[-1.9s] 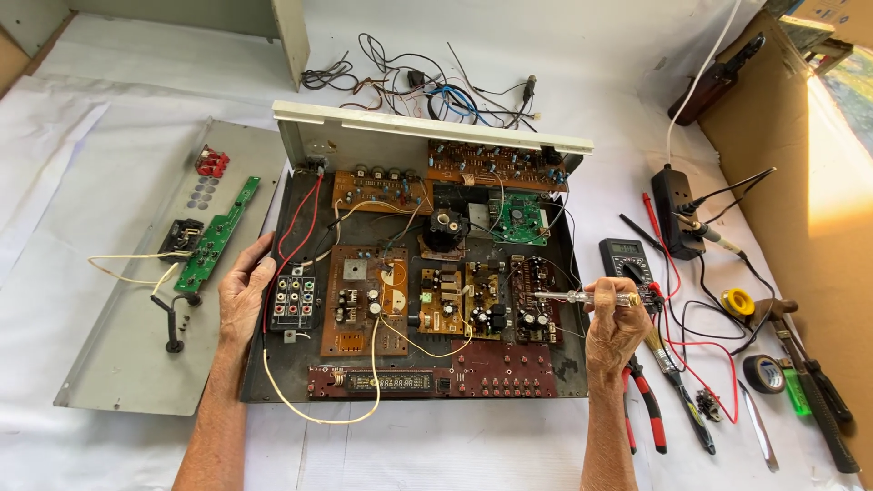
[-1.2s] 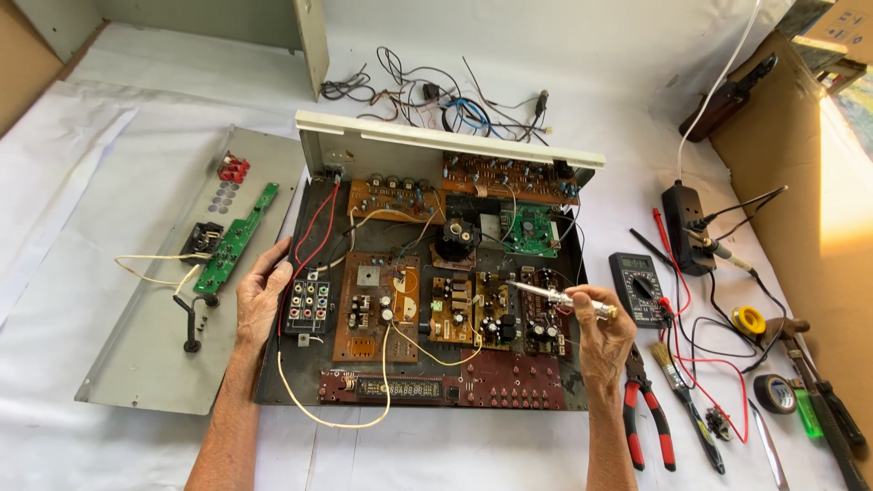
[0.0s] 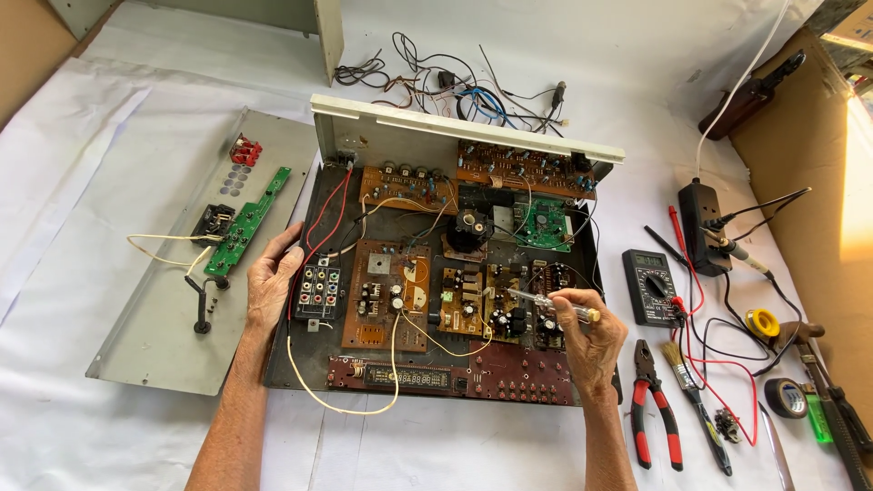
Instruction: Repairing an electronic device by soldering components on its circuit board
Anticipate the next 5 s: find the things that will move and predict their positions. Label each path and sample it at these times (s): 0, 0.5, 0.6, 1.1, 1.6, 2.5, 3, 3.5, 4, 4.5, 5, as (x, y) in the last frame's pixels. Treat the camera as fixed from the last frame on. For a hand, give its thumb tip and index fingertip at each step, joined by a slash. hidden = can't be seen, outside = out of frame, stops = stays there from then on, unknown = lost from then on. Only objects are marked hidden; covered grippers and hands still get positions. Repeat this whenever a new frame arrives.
clear-handled tester screwdriver: (552, 304) (577, 312) (583, 312) (584, 318) (573, 313) (566, 323) (549, 323) (547, 325) (563, 322) (564, 302) (548, 304)
right hand: (556, 295)/(554, 300) (595, 292)/(580, 305) (610, 299)/(592, 307) (608, 294)/(588, 311) (588, 290)/(577, 303) (579, 299)/(569, 317) (554, 301)/(546, 318) (559, 301)/(548, 319) (591, 299)/(571, 312) (581, 291)/(569, 297) (564, 298)/(554, 301)

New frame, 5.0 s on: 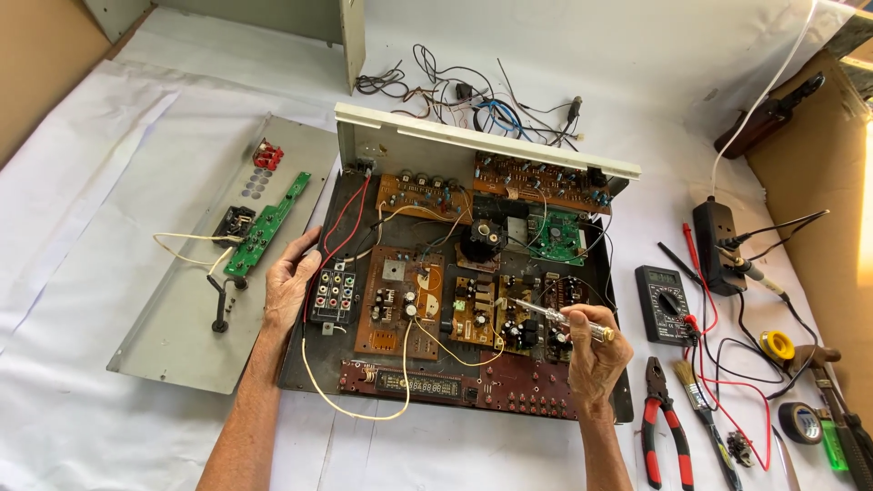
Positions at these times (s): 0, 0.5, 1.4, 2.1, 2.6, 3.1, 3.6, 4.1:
clear-handled tester screwdriver: (561, 318) (550, 320) (549, 319) (541, 324) stops
right hand: (577, 313)/(567, 315) (557, 314)/(554, 315) (572, 313)/(556, 317) (567, 313)/(550, 321) stops

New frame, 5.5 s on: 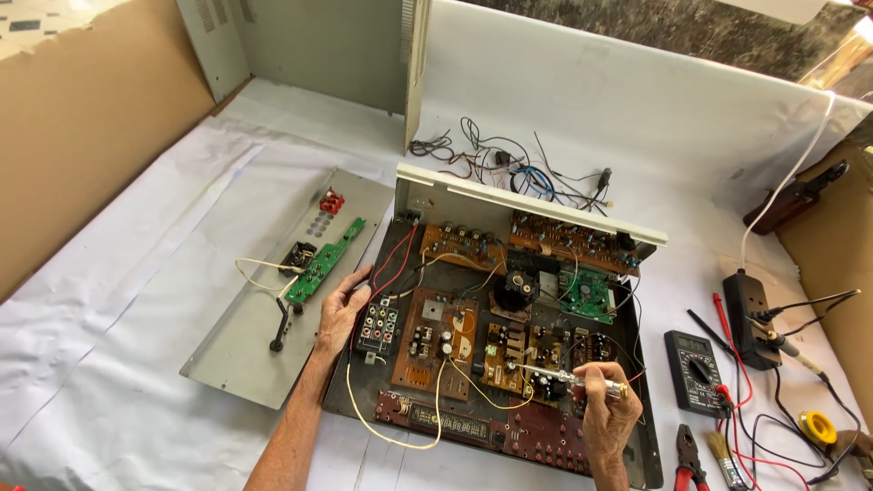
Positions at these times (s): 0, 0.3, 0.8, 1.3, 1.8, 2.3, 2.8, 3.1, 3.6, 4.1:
clear-handled tester screwdriver: (570, 379) (570, 378) (571, 378) (571, 379) (598, 346) (576, 309) (567, 307) stops
right hand: (593, 369)/(576, 378) (593, 369)/(574, 378) (592, 369)/(575, 378) (594, 369)/(578, 377) (626, 343)/(610, 343) (599, 300)/(588, 305) (583, 299)/(576, 304) (581, 300)/(572, 304) stops

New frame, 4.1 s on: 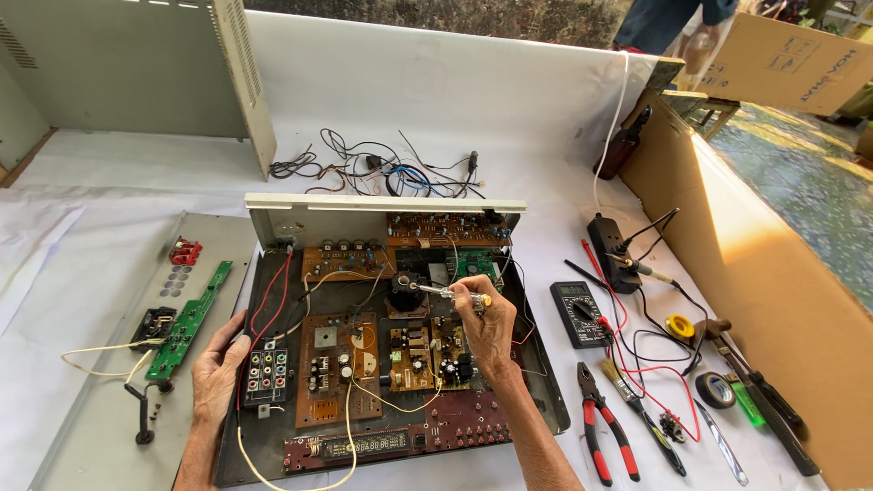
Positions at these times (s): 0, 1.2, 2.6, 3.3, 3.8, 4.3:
clear-handled tester screwdriver: (450, 293) (521, 284) (518, 272) (515, 264) (515, 265) (515, 283)
right hand: (458, 287)/(454, 293) (533, 262)/(525, 277) (525, 260)/(521, 264) (514, 264)/(518, 260) (515, 266)/(518, 263) (529, 260)/(519, 274)

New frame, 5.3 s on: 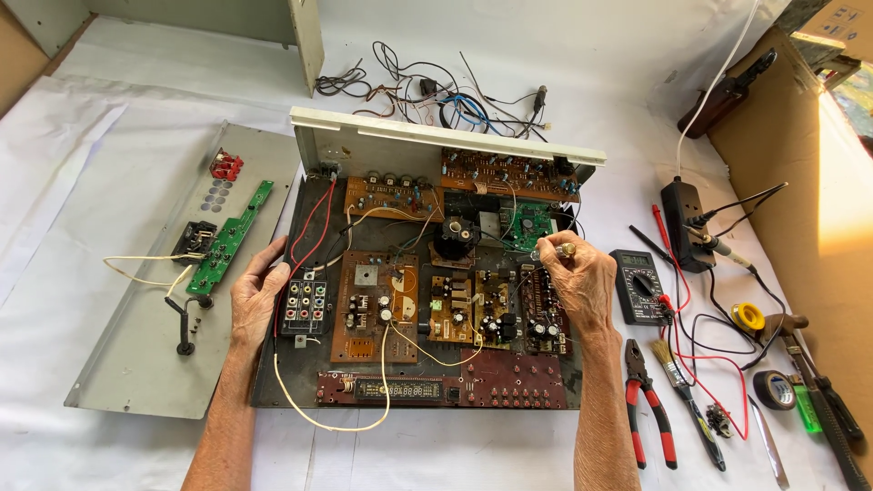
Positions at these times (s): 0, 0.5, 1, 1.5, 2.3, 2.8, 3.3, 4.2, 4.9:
clear-handled tester screwdriver: (551, 252) (562, 283) (568, 289) (567, 300) (581, 292) (569, 294) (558, 296) (544, 300) (543, 303)
left hand: (285, 265)/(282, 239) (286, 265)/(282, 240) (284, 265)/(282, 240) (285, 267)/(282, 242) (311, 246)/(306, 223) (289, 250)/(282, 229) (287, 261)/(285, 237) (281, 260)/(280, 235) (276, 257)/(273, 233)
right hand: (540, 241)/(541, 250) (570, 260)/(565, 273) (589, 275)/(578, 283) (584, 284)/(575, 292) (596, 282)/(591, 285) unknown

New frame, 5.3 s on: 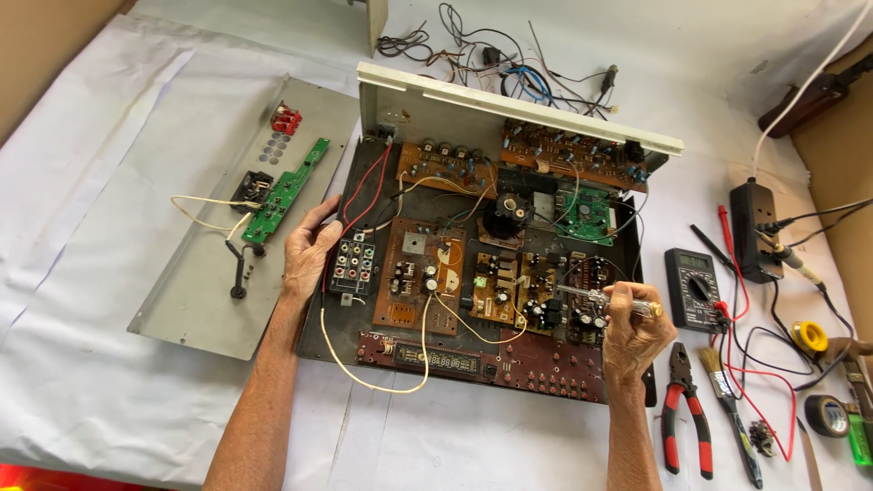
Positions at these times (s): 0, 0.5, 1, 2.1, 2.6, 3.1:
clear-handled tester screwdriver: (607, 299) (608, 300) (653, 305) (629, 305) (661, 320) (657, 325)
right hand: (621, 280)/(610, 291) (624, 281)/(611, 292) (674, 286)/(654, 297) (644, 288)/(630, 308) (694, 303)/(667, 320) (684, 304)/(660, 326)

